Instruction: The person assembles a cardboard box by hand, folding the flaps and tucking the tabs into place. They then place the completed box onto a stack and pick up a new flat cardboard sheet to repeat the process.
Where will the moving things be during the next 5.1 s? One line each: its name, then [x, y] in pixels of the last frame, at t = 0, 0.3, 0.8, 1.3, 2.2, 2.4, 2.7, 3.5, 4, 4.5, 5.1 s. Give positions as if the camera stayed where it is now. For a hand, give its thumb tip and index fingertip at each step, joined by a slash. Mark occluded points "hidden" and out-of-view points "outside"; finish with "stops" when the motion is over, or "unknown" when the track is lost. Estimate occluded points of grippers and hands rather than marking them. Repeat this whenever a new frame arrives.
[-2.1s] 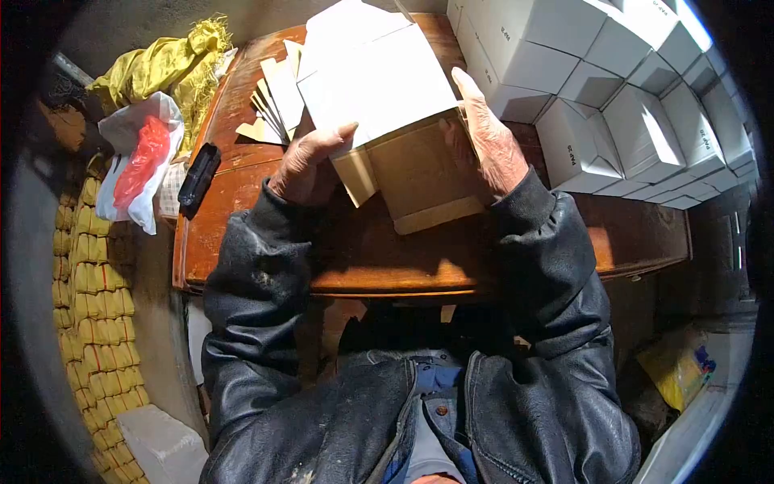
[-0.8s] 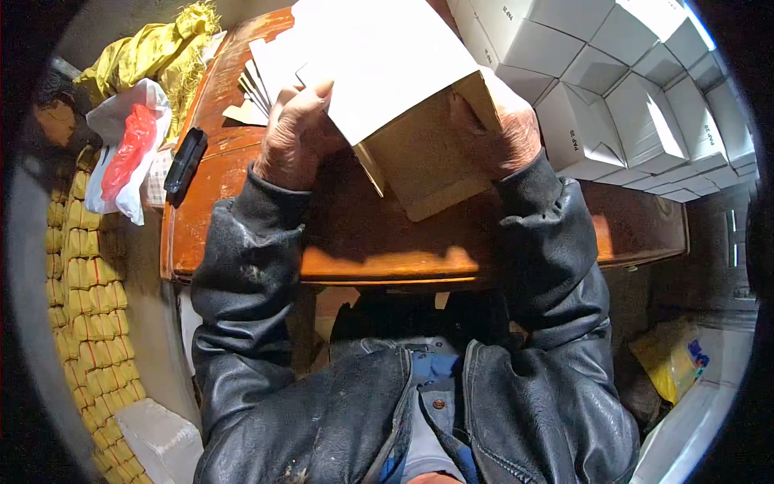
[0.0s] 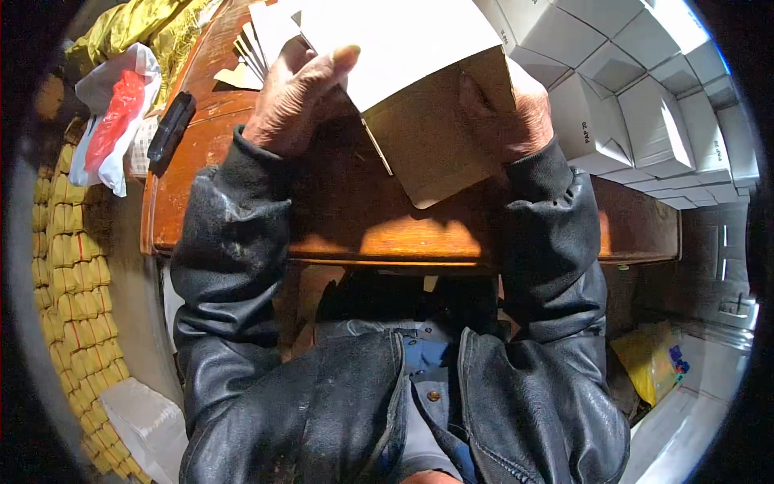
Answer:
white cardboard box: [411, 67] [413, 66] [436, 97] [451, 125] [457, 130] [458, 135] [453, 125] [433, 121] [437, 125] stops
left hand: [343, 49]/[344, 36] [351, 54]/[342, 32] [372, 86]/[375, 57] [434, 142]/[369, 71] [417, 231]/[436, 102] [415, 234]/[440, 113] [426, 214]/[430, 94] [421, 148]/[403, 80] [418, 146]/[401, 83] [428, 147]/[408, 85] [424, 142]/[414, 88]
right hand: [465, 80]/[465, 60] [451, 103]/[455, 59] [484, 146]/[503, 35] [479, 153]/[484, 81] [477, 151]/[487, 84] [479, 150]/[486, 89] [488, 129]/[495, 88] [456, 142]/[464, 92] [494, 216]/[509, 177] [463, 236]/[466, 180] [479, 222]/[484, 203]

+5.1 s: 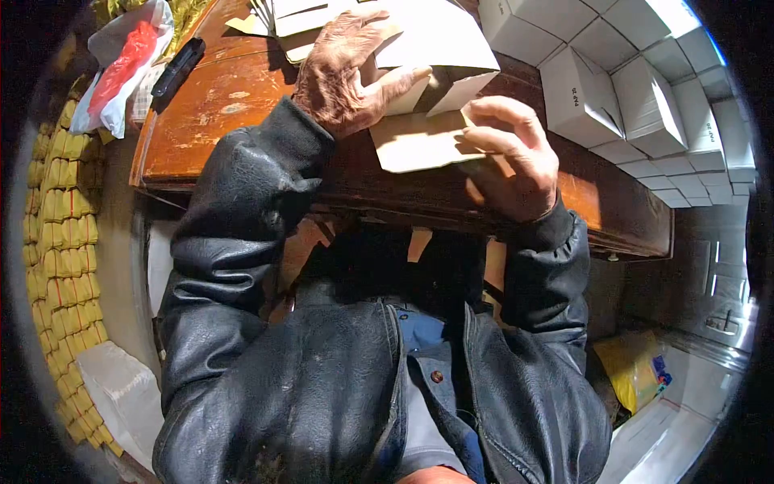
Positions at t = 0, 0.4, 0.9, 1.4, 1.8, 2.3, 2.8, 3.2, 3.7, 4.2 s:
left hand: [414, 74]/[408, 25] [401, 73]/[402, 19] [396, 71]/[393, 28] [396, 105]/[401, 43] [394, 124]/[413, 70] [395, 111]/[410, 73] [397, 97]/[405, 57] [398, 105]/[391, 38] [396, 83]/[368, 7] [389, 78]/[373, 4]
right hand: [465, 156]/[470, 132] [458, 112]/[457, 79] [461, 104]/[457, 72] [468, 91]/[466, 72] [469, 87]/[470, 69] [466, 85]/[469, 66] [465, 84]/[475, 58] [476, 80]/[481, 46] [474, 81]/[483, 54] [499, 54]/[489, 45]

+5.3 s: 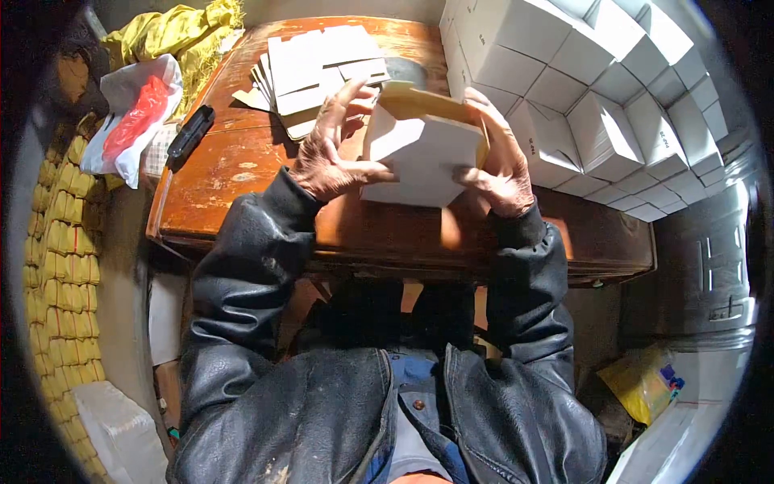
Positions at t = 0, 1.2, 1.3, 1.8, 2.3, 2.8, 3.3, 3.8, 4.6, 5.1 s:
white cardboard box: [423, 148] [415, 159] [416, 158] [416, 159] [415, 161] [413, 162] [414, 162] [415, 162] [420, 153] [419, 156]
left hand: [392, 186]/[364, 76] [388, 141]/[385, 115] [388, 136]/[386, 113] [405, 138]/[400, 108] [401, 141]/[396, 116] [393, 136]/[400, 116] [397, 138]/[405, 121] [400, 139]/[392, 92] [395, 159]/[400, 125] [396, 174]/[415, 142]
right hand: [458, 181]/[472, 100] [446, 165]/[446, 129] [451, 168]/[452, 133] [450, 168]/[443, 138] [450, 171]/[448, 143] [457, 187]/[448, 145] [451, 187]/[449, 155] [451, 193]/[440, 145] [449, 203]/[461, 143] [450, 214]/[462, 143]

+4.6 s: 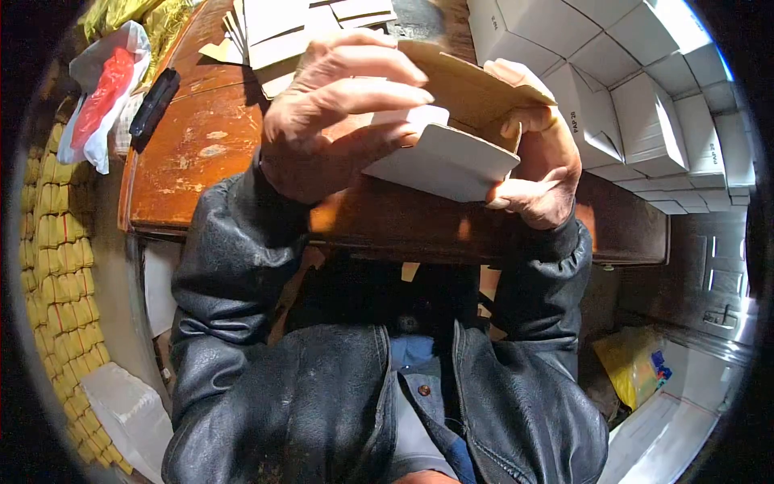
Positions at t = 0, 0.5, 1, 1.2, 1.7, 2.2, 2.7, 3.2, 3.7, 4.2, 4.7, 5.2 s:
white cardboard box: [447, 131] [444, 133] [439, 121] [447, 132] [439, 138] [440, 139] [440, 139] [442, 141] [441, 143] [436, 144] [439, 141] [433, 133]
left hand: [408, 137]/[419, 87] [412, 166]/[440, 112] [401, 208]/[410, 110] [401, 205]/[393, 108] [399, 167]/[393, 80] [405, 166]/[422, 98] [410, 169]/[434, 122] [412, 180]/[438, 142] [415, 185]/[444, 157] [411, 198]/[432, 127] [420, 182]/[421, 150] [402, 152]/[419, 133]
right hand: [483, 208]/[504, 118] [483, 221]/[506, 119] [505, 205]/[513, 114] [537, 179]/[523, 106] [542, 173]/[536, 101] [530, 173]/[516, 87] [538, 178]/[517, 86] [527, 180]/[498, 86] [524, 160]/[480, 102] [473, 160]/[472, 128] [501, 179]/[487, 117] [472, 170]/[488, 98]

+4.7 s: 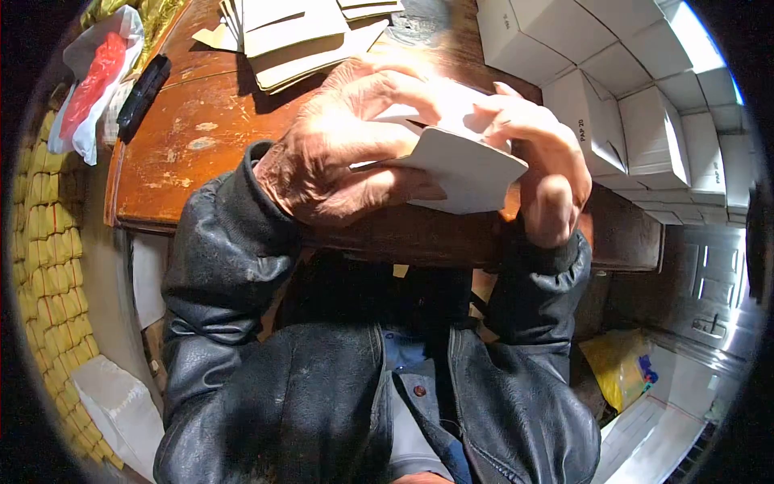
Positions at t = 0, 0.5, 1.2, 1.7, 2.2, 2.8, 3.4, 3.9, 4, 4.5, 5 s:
white cardboard box: [450, 148] [417, 127] [413, 137] [386, 120] [396, 129] [369, 114] [372, 110] [382, 109] [388, 111] [381, 85] [427, 125]
left hand: [427, 191]/[430, 156] [409, 158]/[429, 138] [416, 180]/[436, 99] [415, 246]/[432, 107] [411, 238]/[430, 116] [410, 242]/[424, 97] [409, 240]/[419, 96] [407, 235]/[417, 117] [407, 237]/[412, 132] [421, 212]/[417, 48] [438, 194]/[432, 55]
right hand: [515, 193]/[503, 125] [483, 182]/[505, 104] [450, 202]/[470, 104] [428, 225]/[458, 106] [425, 221]/[454, 128] [428, 223]/[453, 154] [429, 228]/[450, 163] [437, 241]/[449, 162] [440, 241]/[451, 163] [533, 159]/[528, 73] [516, 137]/[486, 72]

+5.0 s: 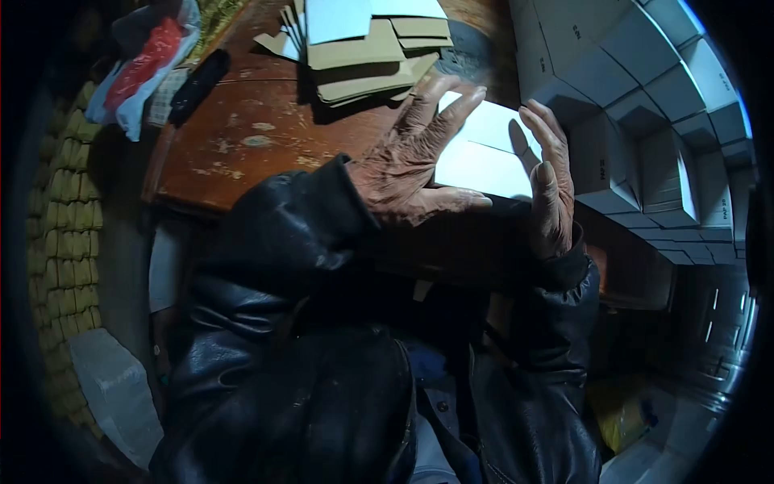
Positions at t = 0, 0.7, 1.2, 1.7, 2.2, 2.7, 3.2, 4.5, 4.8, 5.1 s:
white cardboard box: [486, 151] [481, 163] [479, 179] [718, 236] hidden [746, 206] [745, 199] stops
flat white cardboard box blank: [357, 15] [357, 15] [357, 15] [357, 15] [357, 15] [357, 15] [357, 15] outside outside outside
left hand: [475, 214]/[483, 94] [466, 203]/[461, 72] [436, 140]/[451, 65] [470, 175]/[469, 119] [453, 179]/[461, 136] [454, 187]/[470, 147] [427, 98]/[430, 62] [363, 45]/outside [359, 12]/outside outside
right hand: [546, 169]/[524, 112] [499, 241]/[552, 140] [522, 261]/[586, 183] unknown

